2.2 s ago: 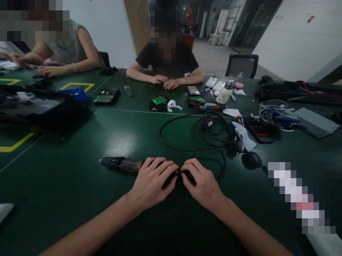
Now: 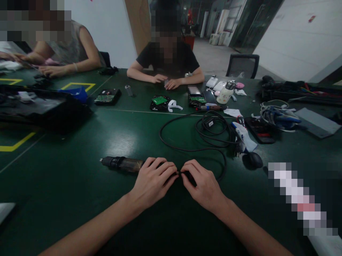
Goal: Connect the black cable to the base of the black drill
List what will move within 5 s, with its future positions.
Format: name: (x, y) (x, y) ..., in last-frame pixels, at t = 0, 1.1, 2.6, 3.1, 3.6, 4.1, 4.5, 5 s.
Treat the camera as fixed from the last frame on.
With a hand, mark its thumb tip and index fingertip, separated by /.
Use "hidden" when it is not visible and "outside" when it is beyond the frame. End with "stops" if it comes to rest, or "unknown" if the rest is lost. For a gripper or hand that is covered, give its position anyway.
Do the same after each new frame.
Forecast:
left hand: (176, 174)/(178, 170) (176, 174)/(178, 171) (174, 177)/(182, 170) (174, 176)/(184, 168) stops

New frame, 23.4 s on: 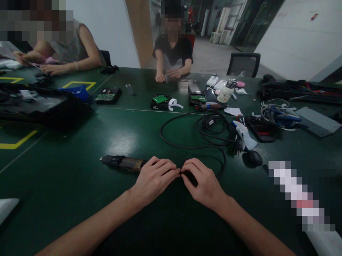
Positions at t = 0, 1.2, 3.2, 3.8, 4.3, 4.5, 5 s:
black electric drill: (137, 166) (74, 153) (128, 167) (130, 161) (139, 168) stops
black cable: (196, 148) (185, 132) (185, 132) (193, 139) (196, 153) (197, 151) (196, 150)
left hand: (178, 174)/(182, 170) (133, 141)/(133, 139) (164, 221)/(183, 214) (166, 167)/(169, 161) (176, 175)/(179, 169) stops
right hand: (185, 174)/(182, 172) (189, 171)/(183, 168) (190, 174)/(188, 175) (188, 174)/(183, 172) (186, 175)/(182, 171) (189, 174)/(184, 170) (189, 172)/(185, 169)

